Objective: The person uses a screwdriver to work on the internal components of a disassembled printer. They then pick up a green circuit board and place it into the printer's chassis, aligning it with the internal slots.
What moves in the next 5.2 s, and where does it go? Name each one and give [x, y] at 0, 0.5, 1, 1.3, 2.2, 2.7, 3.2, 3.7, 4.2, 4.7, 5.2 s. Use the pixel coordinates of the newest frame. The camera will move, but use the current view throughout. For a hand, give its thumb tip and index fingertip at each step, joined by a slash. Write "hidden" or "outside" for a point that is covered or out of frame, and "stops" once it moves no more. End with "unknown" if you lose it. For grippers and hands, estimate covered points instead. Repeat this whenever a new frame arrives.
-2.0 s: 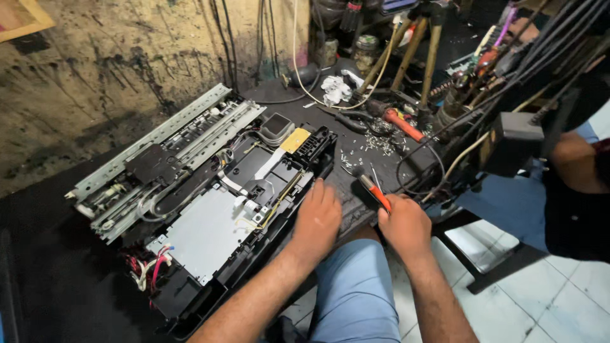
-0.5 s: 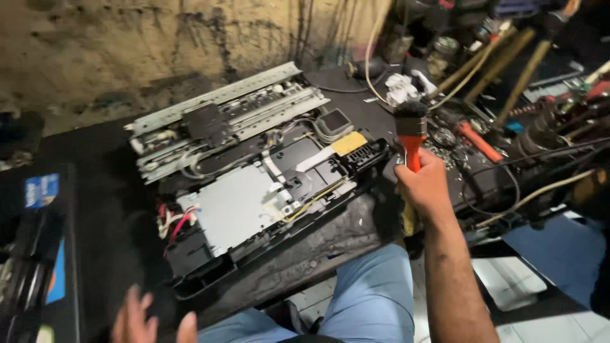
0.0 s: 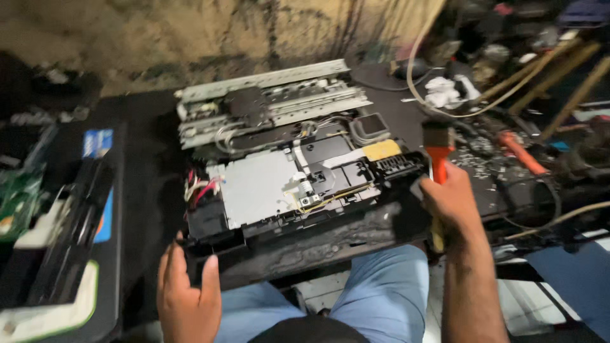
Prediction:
orange-handled paintbrush: [438, 159] [425, 211] [442, 189] [406, 158] [446, 293] [431, 279] [413, 256] [391, 227] [390, 222] [386, 227] [487, 302]
yellow-handled screwdriver: [437, 229] [418, 286] [446, 253] [421, 206] [415, 197] stops
disassembled printer chassis: [284, 157] [275, 168] [275, 168] [269, 168] [261, 169] [261, 161] [259, 157] [262, 156] [263, 156] [260, 159] [265, 156]
left hand: [213, 260]/[179, 238] [176, 262]/[134, 249] [174, 254]/[140, 240] [172, 255]/[136, 241] [169, 259]/[129, 255] [168, 259]/[126, 256] [170, 258]/[127, 254] [173, 255]/[133, 247] [174, 256]/[137, 243] [171, 256]/[135, 243] [174, 255]/[141, 239]
right hand: [427, 185]/[436, 185] [411, 238]/[417, 239] [432, 206]/[438, 193] [408, 177]/[408, 166] [463, 310]/[455, 291] [442, 298]/[436, 287] [423, 277]/[414, 264] [396, 247]/[397, 241] [390, 238]/[399, 243] [390, 242]/[399, 249] outside/[493, 318]

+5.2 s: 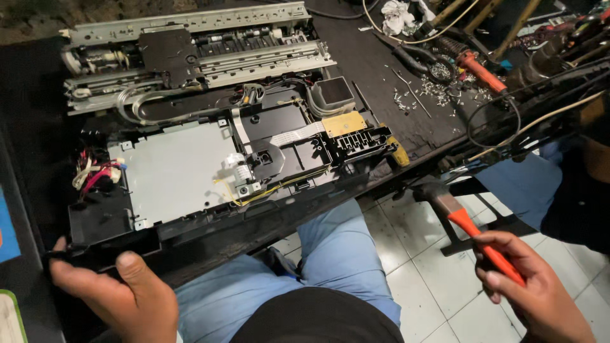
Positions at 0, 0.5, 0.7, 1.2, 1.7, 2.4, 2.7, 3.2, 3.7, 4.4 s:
orange-handled paintbrush: [467, 225] [391, 207] [369, 168] [371, 184] [398, 216] [381, 200] [390, 214] [434, 144] [417, 127] [427, 126]
disassembled printer chassis: [212, 114] [213, 116] [214, 112] [209, 117] [211, 112] [215, 114] [218, 115] [227, 118] stops
left hand: [120, 256]/[64, 246] [120, 259]/[57, 259] [122, 257]/[59, 253] [120, 253]/[61, 247] [123, 257]/[62, 249] [122, 256]/[58, 264] [119, 259]/[55, 269] [123, 255]/[64, 249] [124, 255]/[63, 250] [125, 256]/[61, 255]
right hand: [485, 272]/[473, 238] [402, 240]/[394, 219] [371, 197]/[366, 184] [373, 206]/[366, 205] [403, 240]/[394, 232] [387, 227]/[381, 228] [400, 232]/[385, 228] [407, 149]/[398, 131] [392, 137]/[386, 128] [397, 131]/[391, 123]

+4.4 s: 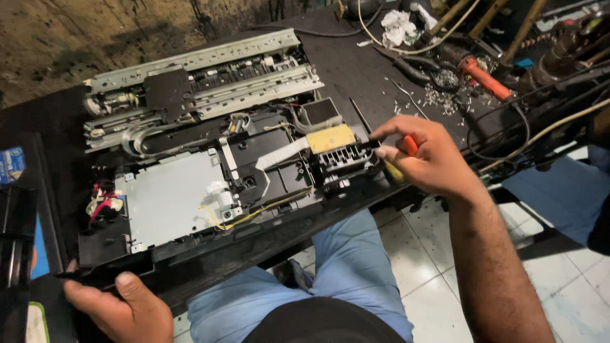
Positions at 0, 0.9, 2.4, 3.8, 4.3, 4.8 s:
orange-handled paintbrush: [409, 145] [395, 135] [359, 125] [395, 127] [400, 143] [401, 152]
black slotted cartridge holder with tan circuit board: [342, 153] [325, 147] [322, 148] [325, 134] [333, 148] [339, 151]
left hand: [120, 276]/[70, 274] [119, 274]/[72, 266] [116, 279]/[67, 287] [122, 276]/[71, 278] [121, 278]/[70, 277] [122, 276]/[70, 273]
right hand: [378, 151]/[372, 143] [366, 132]/[359, 132] [337, 126]/[331, 124] [370, 122]/[366, 122] [372, 142]/[368, 143] [376, 148]/[371, 152]

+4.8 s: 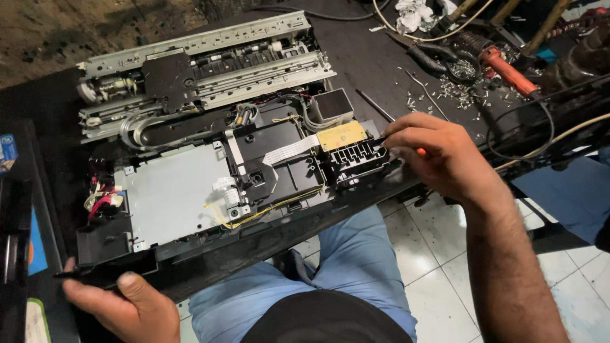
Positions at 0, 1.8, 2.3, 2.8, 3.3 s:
orange-handled paintbrush: [419, 152] [451, 212] [393, 242] [365, 256] outside
left hand: [123, 278]/[68, 273] [351, 279]/[360, 208] [237, 310]/[242, 300] [235, 311]/[239, 293] [222, 321]/[227, 306]
right hand: [393, 148]/[387, 151] [432, 182]/[406, 152] unknown

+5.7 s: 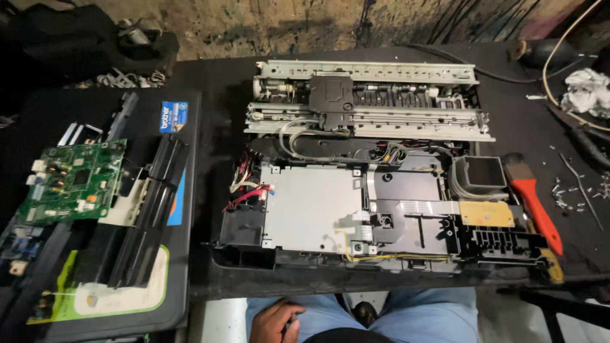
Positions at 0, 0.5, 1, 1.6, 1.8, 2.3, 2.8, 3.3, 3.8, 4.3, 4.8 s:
left hand: [299, 312]/[306, 308] [297, 313]/[305, 308] [294, 316]/[300, 310] [265, 326]/[275, 312] [276, 297]/[217, 269] [238, 264]/[213, 236] [254, 270]/[210, 228] [245, 262]/[209, 230] [252, 270]/[212, 230] [251, 265]/[211, 226] [241, 262]/[208, 226]

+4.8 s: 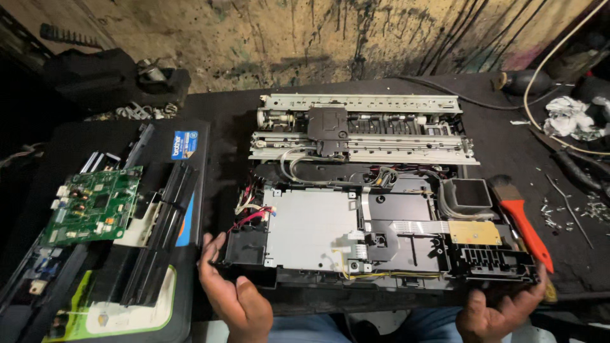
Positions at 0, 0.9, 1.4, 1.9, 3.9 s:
disassembled printer chassis: [362, 191] [361, 193] [357, 194] [365, 196] [352, 165]
left hand: [243, 284]/[213, 249] [243, 285]/[211, 250] [243, 287]/[207, 251] [241, 280]/[208, 253] [236, 184]/[223, 178]
right hand: [480, 293]/[541, 265] [473, 294]/[537, 270] [470, 282]/[532, 264] [493, 291]/[521, 263] [487, 273]/[477, 239]

